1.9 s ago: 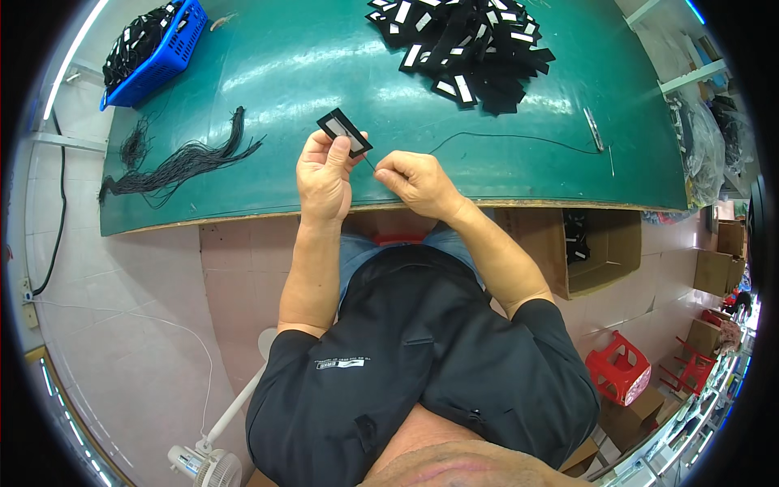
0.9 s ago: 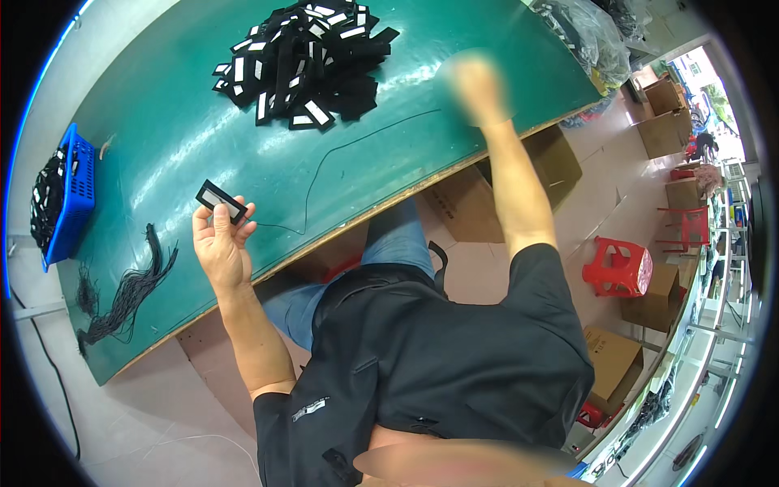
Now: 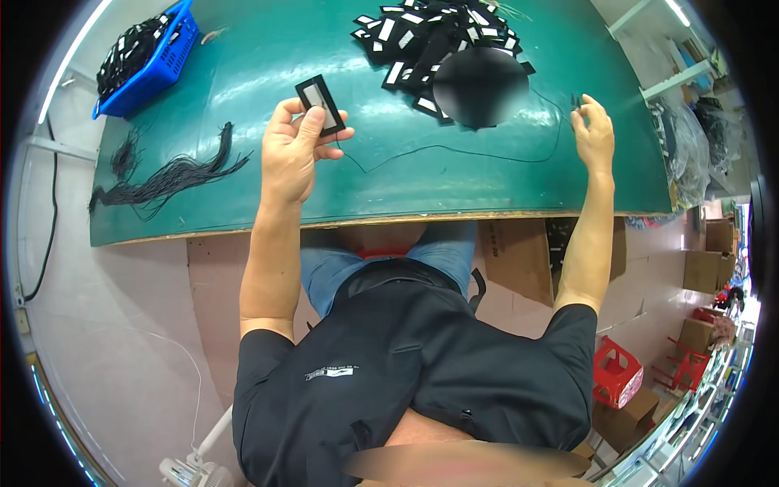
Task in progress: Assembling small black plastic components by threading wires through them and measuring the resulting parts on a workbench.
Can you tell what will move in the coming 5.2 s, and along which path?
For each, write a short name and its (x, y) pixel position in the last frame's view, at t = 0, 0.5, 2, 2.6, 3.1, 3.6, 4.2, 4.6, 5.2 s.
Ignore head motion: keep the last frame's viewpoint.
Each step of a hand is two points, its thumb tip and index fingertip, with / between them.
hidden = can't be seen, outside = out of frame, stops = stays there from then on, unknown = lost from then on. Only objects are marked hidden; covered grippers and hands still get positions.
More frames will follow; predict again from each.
black rectangular patch with white label: (320, 105) (305, 79) (344, 85) (347, 87) (349, 88) (329, 125) (306, 102) (297, 92) (310, 103)
long black thread: (469, 152) (461, 151) (513, 156) (513, 155) (430, 149) stops
metal thread snips: (577, 107) (546, 86) (372, 130) (366, 129) (368, 131) (441, 150) (446, 156) (468, 150) (502, 154)
left hand: (315, 107)/(319, 104) (304, 81)/(310, 80) (343, 87)/(345, 84) (344, 89)/(347, 85) (345, 90)/(347, 87) (324, 124)/(316, 119) (303, 107)/(297, 104) (296, 100)/(292, 99) (309, 106)/(305, 107)
right hand: (578, 109)/(584, 111) (548, 84)/(544, 85) (380, 135)/(393, 135) (375, 133)/(388, 134) (379, 137)/(389, 136) (442, 156)/(445, 156) (446, 161)/(449, 159) (467, 153)/(472, 144) (484, 95)/(487, 88)

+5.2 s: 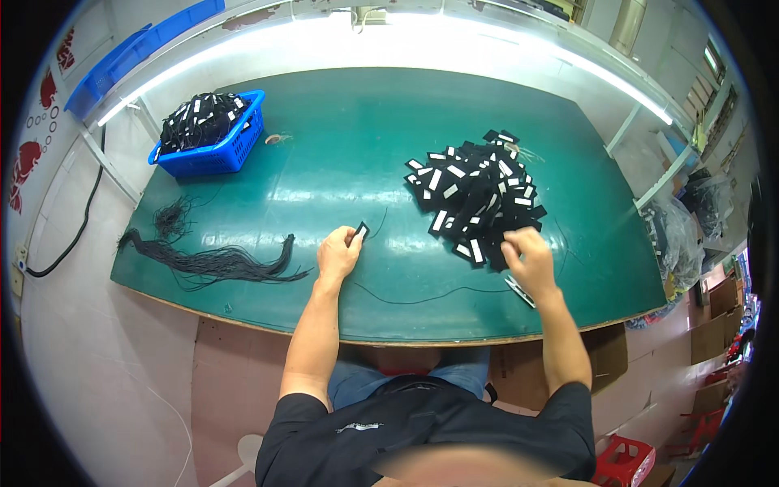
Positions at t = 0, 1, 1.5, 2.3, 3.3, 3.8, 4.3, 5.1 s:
black rectangular patch with white label: (360, 234) (362, 235) (348, 220) (340, 303) (359, 313) (333, 318) (335, 312) (340, 312)
metal ruler with red loop: hidden hidden (495, 153) (421, 316) (430, 324) (421, 323) (422, 316) (426, 316)
left hand: (360, 237)/(355, 236) (363, 238)/(359, 237) (345, 225)/(341, 224) (338, 305)/(335, 298) (356, 317)/(352, 309) (335, 322)/(325, 310) (334, 312)/(331, 304) (341, 312)/(338, 309)
right hand: (508, 244)/(511, 238) outside (539, 179)/(532, 182) (493, 308)/(495, 303) (397, 316)/(395, 301) (385, 329)/(384, 320) (382, 317)/(382, 305) (370, 311)/(371, 306)

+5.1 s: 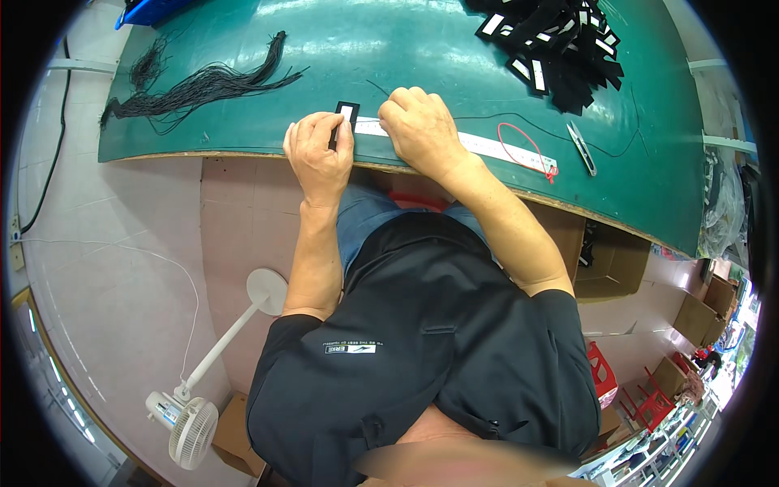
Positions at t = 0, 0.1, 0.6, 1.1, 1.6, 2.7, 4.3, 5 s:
black rectangular patch with white label: (344, 124) (345, 123) (346, 123) (346, 123) (345, 122) hidden (346, 122) (355, 18)
right hand: (387, 124)/(388, 117) (382, 124)/(385, 118) (380, 122)/(384, 117) (378, 123)/(377, 120) (426, 138)/(426, 134) (438, 158)/(435, 139) (451, 162)/(452, 153) (451, 161)/(455, 152)

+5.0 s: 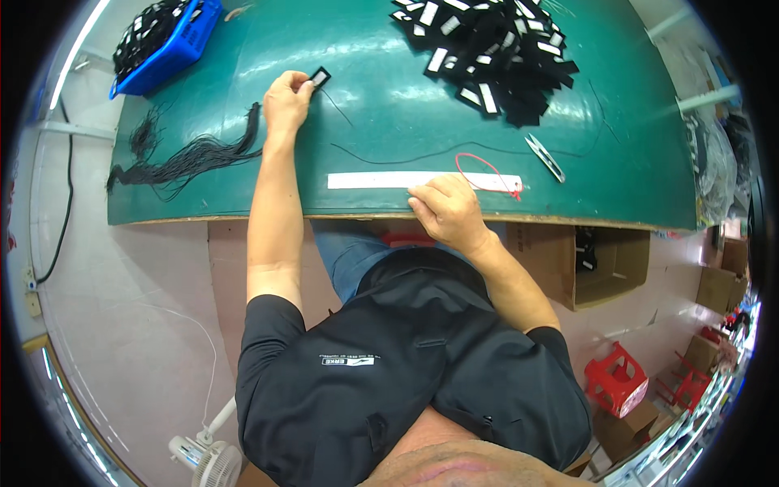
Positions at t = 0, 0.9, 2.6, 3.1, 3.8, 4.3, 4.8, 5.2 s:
long black thread: (471, 144) (471, 144) (471, 144) (471, 144) (471, 144) (502, 152) (512, 153) (516, 147)
metal thread snips: (545, 158) (545, 158) (545, 158) (545, 158) (539, 153) (544, 156) (546, 162) (561, 169)
left hand: (310, 85)/(303, 79) (334, 173)/(325, 163) (337, 174)/(327, 169) (323, 167)/(318, 164) (339, 146)/(331, 143) (387, 165)/(383, 158) (382, 163)/(379, 157) (371, 164)/(369, 159)
right hand: (417, 201)/(417, 193) (507, 195)/(513, 186) unknown

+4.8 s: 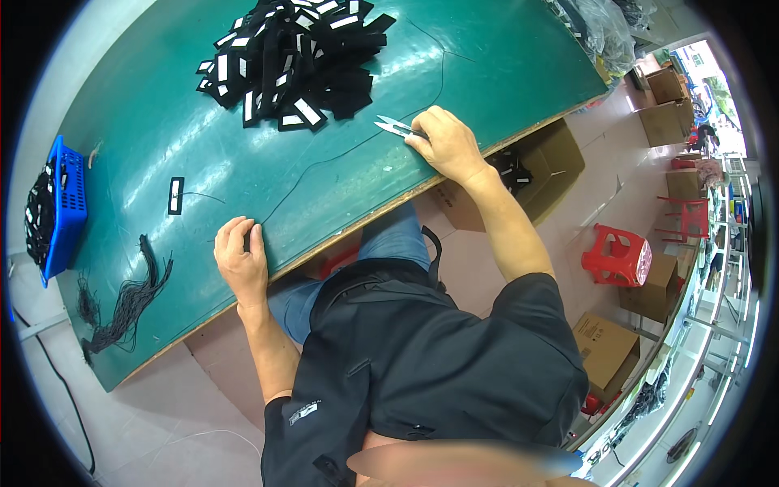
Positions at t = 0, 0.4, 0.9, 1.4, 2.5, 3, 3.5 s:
long black thread: (359, 145) (360, 137) (339, 136) (342, 133) (332, 125) (325, 129) (312, 201)
metal thread snips: (402, 129) (420, 126) (486, 62) hidden (485, 69) stops
metal needle: (463, 57) (463, 57) (463, 57) hidden (404, 135) (408, 120) (308, 155)
black rectangular patch with white label: hidden hidden hidden hidden hidden (271, 102) (289, 174)
left hand: (257, 227)/(251, 224) (250, 233)/(245, 231) (220, 247)/(217, 249) (222, 247)/(219, 248) (277, 129)/(262, 114) (273, 113)/(263, 100) (277, 188)/(275, 180)
right hand: (412, 138)/(417, 127) (431, 132)/(432, 119) (486, 67)/(493, 60) (448, 60)/(452, 58) (405, 120)/(400, 113) (407, 107)/(403, 105) (306, 168)/(301, 173)

